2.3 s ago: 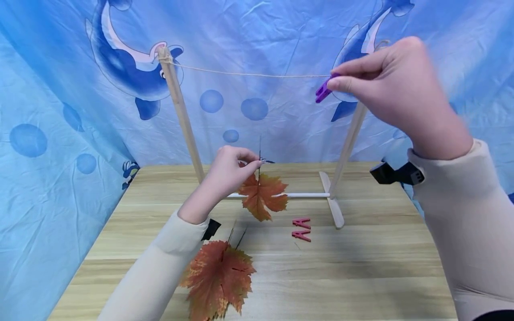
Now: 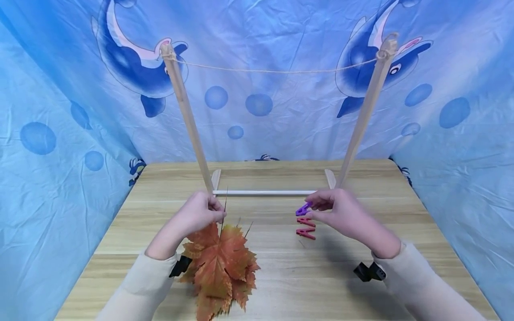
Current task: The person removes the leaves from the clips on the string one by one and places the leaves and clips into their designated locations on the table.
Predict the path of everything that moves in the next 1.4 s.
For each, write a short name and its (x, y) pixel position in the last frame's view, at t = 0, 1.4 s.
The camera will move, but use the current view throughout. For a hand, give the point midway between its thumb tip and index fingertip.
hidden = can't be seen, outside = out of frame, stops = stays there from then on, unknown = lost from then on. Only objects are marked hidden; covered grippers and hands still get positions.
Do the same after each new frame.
orange maple leaf: (219, 256) (221, 269)
purple clothespin: (304, 210) (306, 244)
left hand: (219, 217) (215, 237)
right hand: (302, 212) (306, 248)

